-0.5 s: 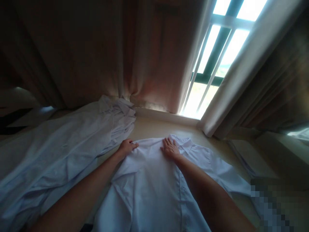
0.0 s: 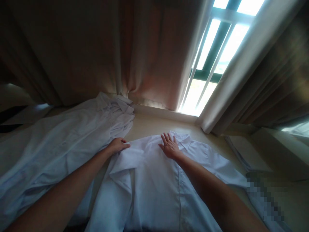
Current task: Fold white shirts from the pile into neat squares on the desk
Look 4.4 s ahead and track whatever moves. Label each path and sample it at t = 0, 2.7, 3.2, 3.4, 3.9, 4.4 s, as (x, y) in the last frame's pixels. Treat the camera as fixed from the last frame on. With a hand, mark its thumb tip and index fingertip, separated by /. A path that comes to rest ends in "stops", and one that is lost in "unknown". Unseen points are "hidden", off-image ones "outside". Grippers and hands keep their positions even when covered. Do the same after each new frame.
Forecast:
white long-sleeved collared shirt: (173, 184) (181, 184) (179, 187) (183, 193) (184, 195) (185, 196)
left hand: (130, 146)/(127, 144) (143, 166)/(138, 162) unknown
right hand: (160, 145)/(162, 136) (224, 179)/(228, 176) (228, 196)/(230, 189) (231, 206)/(237, 209) (236, 209)/(238, 212) (244, 219)/(240, 209)

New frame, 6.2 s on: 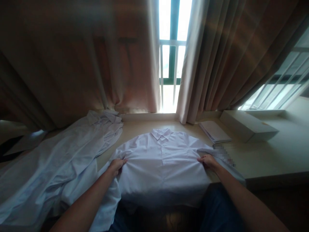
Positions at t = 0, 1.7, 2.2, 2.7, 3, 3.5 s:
white long-sleeved collared shirt: (162, 166) (160, 164) (159, 163) (151, 167) (144, 168) (149, 169)
right hand: (196, 160)/(199, 161) (138, 161)/(139, 153) (134, 163)/(130, 152) (128, 159)/(128, 157) (126, 154)/(126, 152) (149, 138)/(149, 133)

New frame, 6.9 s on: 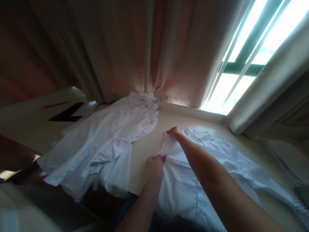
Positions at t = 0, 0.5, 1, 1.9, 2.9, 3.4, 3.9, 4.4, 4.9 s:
white long-sleeved collared shirt: (196, 177) (197, 177) (196, 178) (198, 177) (205, 182) (204, 182) (206, 182) (205, 181) (204, 179)
left hand: (161, 155)/(159, 156) (163, 155)/(161, 153) (172, 163)/(165, 152) (174, 160)/(165, 149) stops

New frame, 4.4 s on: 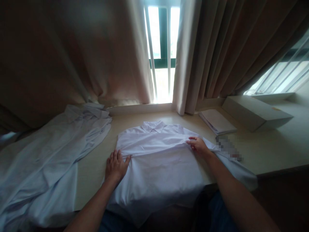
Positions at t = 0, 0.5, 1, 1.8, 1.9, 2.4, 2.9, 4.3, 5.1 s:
left hand: (129, 157)/(120, 151) (128, 157)/(119, 151) (128, 158)/(119, 151) (128, 158)/(119, 151) (128, 156)/(119, 151) (128, 139)/(124, 134) (128, 140)/(124, 135) (117, 153)/(113, 156) (114, 154)/(110, 156)
right hand: (187, 141)/(189, 139) (188, 147)/(191, 141) (189, 147)/(192, 142) (189, 146)/(191, 140) (188, 143)/(191, 138) (187, 137)/(188, 138) (188, 135)/(189, 136) (193, 147)/(192, 141) (186, 145)/(190, 151)

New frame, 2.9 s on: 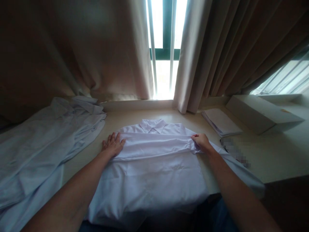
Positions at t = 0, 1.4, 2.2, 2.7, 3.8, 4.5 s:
left hand: (124, 139)/(119, 133) (110, 155)/(106, 158) (107, 156)/(103, 157) (105, 156)/(103, 158) unknown
right hand: (191, 137)/(191, 138) (196, 150)/(195, 143) (188, 148)/(193, 154) (190, 154)/(193, 157) (194, 148)/(195, 147) (220, 154)/(222, 148)

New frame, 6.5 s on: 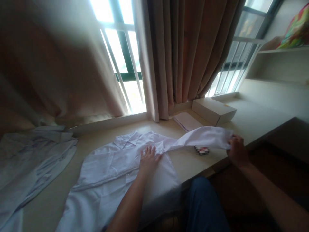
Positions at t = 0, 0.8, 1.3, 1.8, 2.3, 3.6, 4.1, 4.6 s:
white long-sleeved collared shirt: (127, 178) (126, 171) (124, 174) (123, 177) (121, 179) (124, 182) (126, 182) (129, 184)
right hand: (229, 148)/(228, 144) (227, 135)/(228, 127) (236, 117)/(237, 120) (218, 118)/(224, 121) (205, 107)/(206, 96) (153, 153)/(152, 143) (163, 156)/(162, 154) (164, 155)/(163, 154)

